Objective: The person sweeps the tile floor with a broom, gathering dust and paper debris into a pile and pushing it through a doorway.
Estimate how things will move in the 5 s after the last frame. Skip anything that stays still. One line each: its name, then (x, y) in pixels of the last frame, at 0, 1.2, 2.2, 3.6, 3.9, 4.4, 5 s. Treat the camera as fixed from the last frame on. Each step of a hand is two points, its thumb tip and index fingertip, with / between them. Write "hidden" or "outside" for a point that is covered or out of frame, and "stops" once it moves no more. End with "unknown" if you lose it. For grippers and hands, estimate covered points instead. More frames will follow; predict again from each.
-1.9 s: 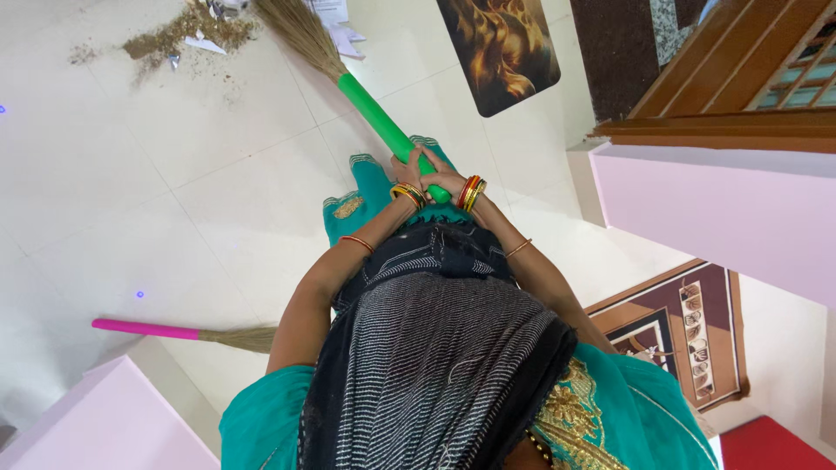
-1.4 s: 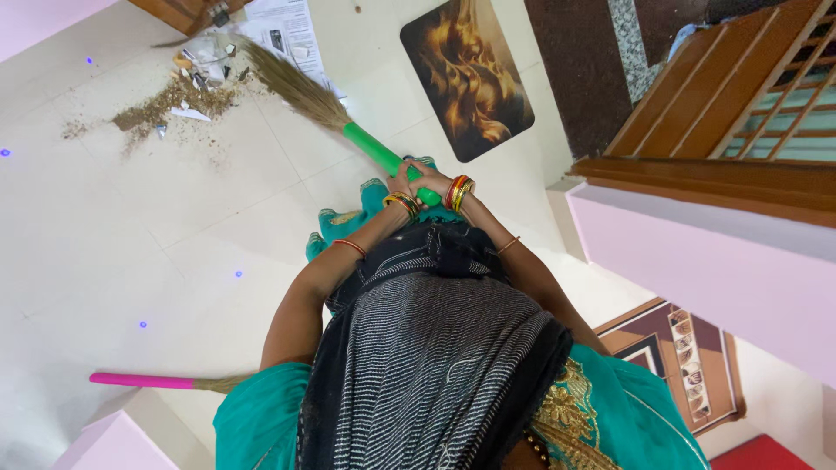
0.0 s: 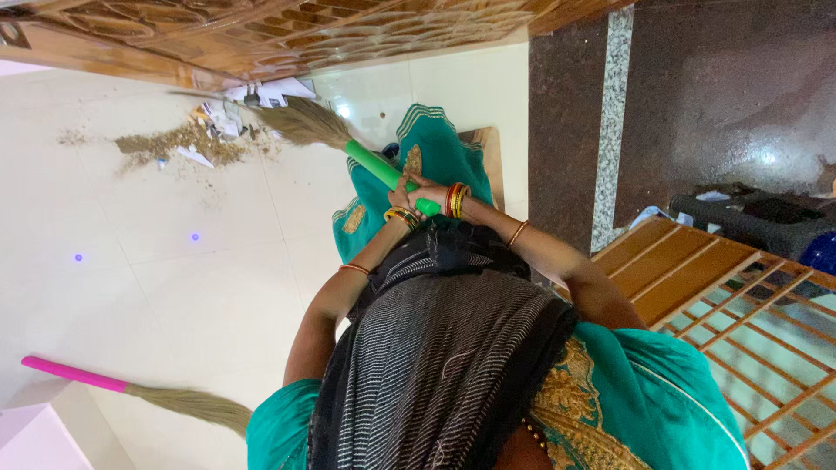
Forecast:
green-handled grass broom: (351, 148) (352, 148) (384, 211) (121, 292) (159, 252) (247, 230) (365, 223)
pile of brown dust: (167, 144) (167, 144) (167, 144) (126, 228) (178, 186) (227, 148) (227, 148)
folded white paper: (336, 140) (336, 140) (336, 140) (336, 140) (336, 140) (336, 140) (385, 213)
large printed paper sheet: (281, 91) (281, 91) (281, 91) (281, 91) (281, 91) (281, 91) (380, 188)
paper with black picture: hidden hidden hidden (143, 228) (144, 222) (192, 221) (324, 207)
left hand: (403, 174)/(406, 188) (396, 176)/(402, 187) (423, 236)/(422, 245) (208, 302)/(219, 307) (218, 285)/(216, 296) (295, 284)/(286, 285) (397, 285)/(385, 290)
right hand: (410, 207)/(401, 184) (407, 218)/(402, 185) (428, 271)/(420, 245) (213, 335)/(202, 310) (217, 300)/(218, 278) (293, 298)/(301, 275) (383, 300)/(392, 274)

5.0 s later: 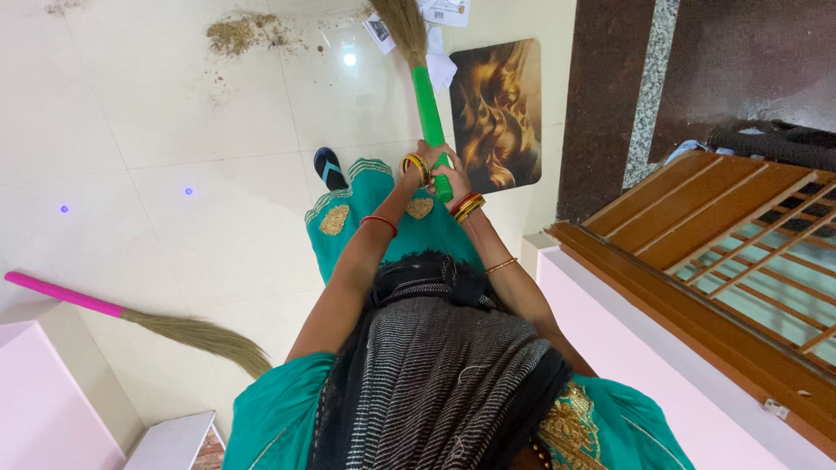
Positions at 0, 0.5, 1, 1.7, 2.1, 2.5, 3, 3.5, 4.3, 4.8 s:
green-handled grass broom: (419, 70) (415, 121) (497, 55) (665, 36) (605, 90) (600, 140) (453, 166) (422, 139) (245, 231) (330, 226)
folded white paper: (440, 65) (463, 65) (481, 47) (554, 43) stops
large printed paper sheet: (447, 10) (496, 13) outside hidden hidden hidden hidden (675, 73) stops
paper with black picture: (379, 31) (664, 93) stops
left hand: (453, 149)/(435, 161) (460, 180)/(449, 185) (517, 119)/(494, 128) (643, 105)/(619, 104) (596, 159)/(570, 149) (570, 203)/(555, 188) (486, 230)/(476, 236) (423, 228)/(421, 225) (314, 259)/(311, 272) (374, 302)/(365, 286)
right hand: (435, 169)/(443, 145) (464, 215)/(463, 181) (510, 141)/(512, 119) (601, 121)/(614, 110) (573, 168)/(571, 154) (531, 219)/(555, 202) (469, 261)/(477, 229) (388, 256)/(420, 223) (296, 294)/(300, 264) (356, 329)/(372, 291)

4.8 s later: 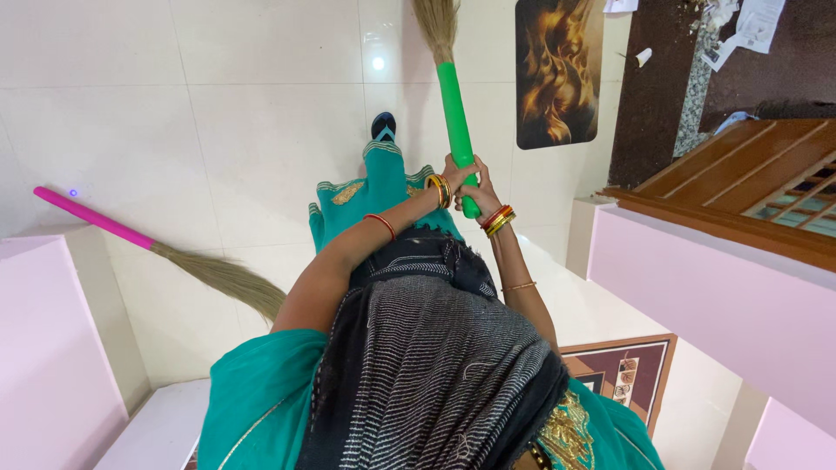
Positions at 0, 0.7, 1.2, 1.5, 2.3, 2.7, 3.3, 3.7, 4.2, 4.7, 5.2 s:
green-handled grass broom: (445, 67) (434, 100) (263, 122) (294, 139) (160, 112) (161, 56) outside outside outside outside outside
left hand: (479, 164)/(462, 158) (456, 190)/(445, 193) (372, 187)/(358, 187) (365, 189)/(357, 194) (249, 121)/(253, 137) (248, 110)/(249, 133) (199, 52)/(192, 72) (160, 3)/(171, 12) outside/(105, 5) outside outside
right hand: (459, 191)/(474, 156) (430, 206)/(451, 174) (346, 210)/(333, 161) (325, 209)/(309, 174) (220, 146)/(224, 149) (204, 129)/(210, 141) (165, 67)/(167, 67) (154, 42)/(146, 6) outside/(62, 4) outside outside

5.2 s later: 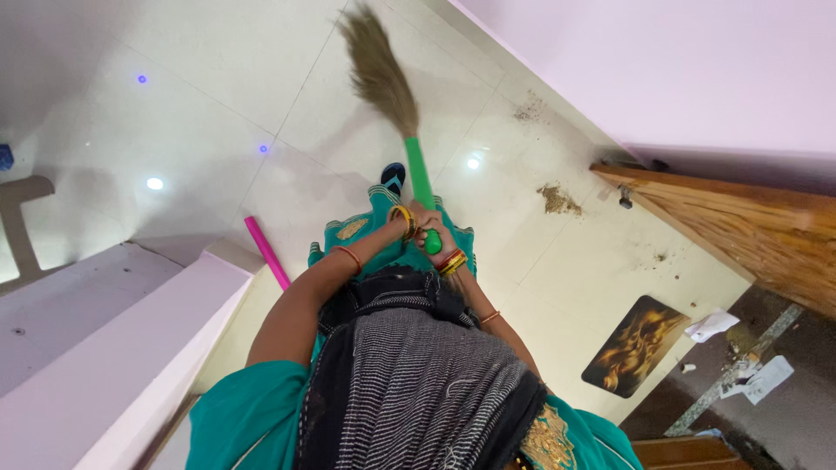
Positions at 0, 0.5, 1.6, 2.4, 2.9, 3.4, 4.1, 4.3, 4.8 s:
green-handled grass broom: (411, 140) (458, 180) outside (344, 78) (329, 83) (371, 132) (481, 189) (496, 187) (561, 253)
left hand: (440, 215)/(430, 224) (438, 256)/(424, 248) (228, 61)/(222, 50) (313, 167)/(295, 159) (291, 201)/(294, 181) (337, 209)/(324, 196) (418, 257)/(422, 230) (456, 244)/(447, 241) (491, 298)/(492, 277)
right hand: (424, 219)/(420, 218) (418, 254)/(415, 256) (189, 68)/(216, 36) (289, 157)/(298, 153) (256, 203)/(299, 182) (318, 193)/(321, 193) (392, 254)/(419, 244) (447, 230)/(439, 225) (478, 289)/(495, 286)

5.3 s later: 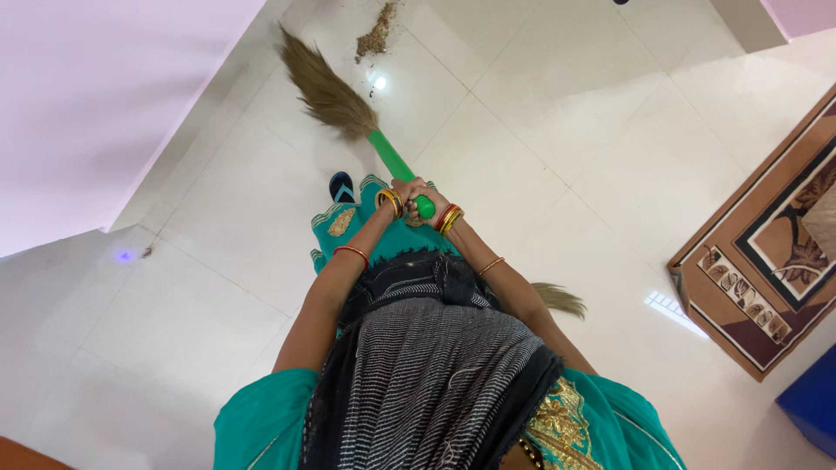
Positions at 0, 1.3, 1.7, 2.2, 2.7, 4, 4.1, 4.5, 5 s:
green-handled grass broom: (375, 134) outside outside outside outside outside outside outside outside
pile of brown dust: (375, 35) (375, 35) (375, 35) (375, 35) (375, 35) (375, 35) outside outside outside
left hand: (426, 182)/(421, 192) (539, 25)/(535, 50) (565, 62)/(563, 81) outside/(613, 2) outside outside outside outside outside
right hand: (407, 190)/(407, 190) (536, 52)/(535, 31) (575, 81)/(570, 45) outside outside outside outside outside outside

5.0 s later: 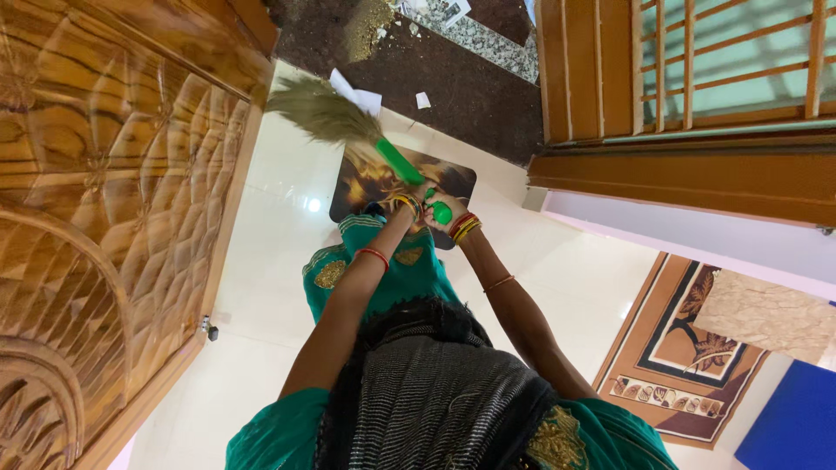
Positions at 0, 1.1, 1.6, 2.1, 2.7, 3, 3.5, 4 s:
green-handled grass broom: (383, 145) (441, 107) (495, 58) (502, 142) (573, 132) (545, 155) (549, 66) (532, 58)
folded white paper: (357, 94) (392, 44) hidden hidden hidden hidden hidden hidden
small white paper scrap: (423, 101) (423, 101) (423, 101) (473, 74) hidden hidden hidden outside
left hand: (436, 178)/(431, 190) (495, 144)/(487, 154) (527, 148)/(519, 152) (552, 188)/(551, 197) (584, 224)/(573, 228) (550, 192)/(540, 206) (564, 160)/(552, 164) (537, 122)/(521, 134)
right hand: (425, 195)/(429, 193) (469, 172)/(465, 164) (519, 173)/(522, 140) (541, 206)/(536, 185) (577, 237)/(572, 220) (539, 196)/(536, 198) (551, 177)/(551, 167) (521, 134)/(519, 122)

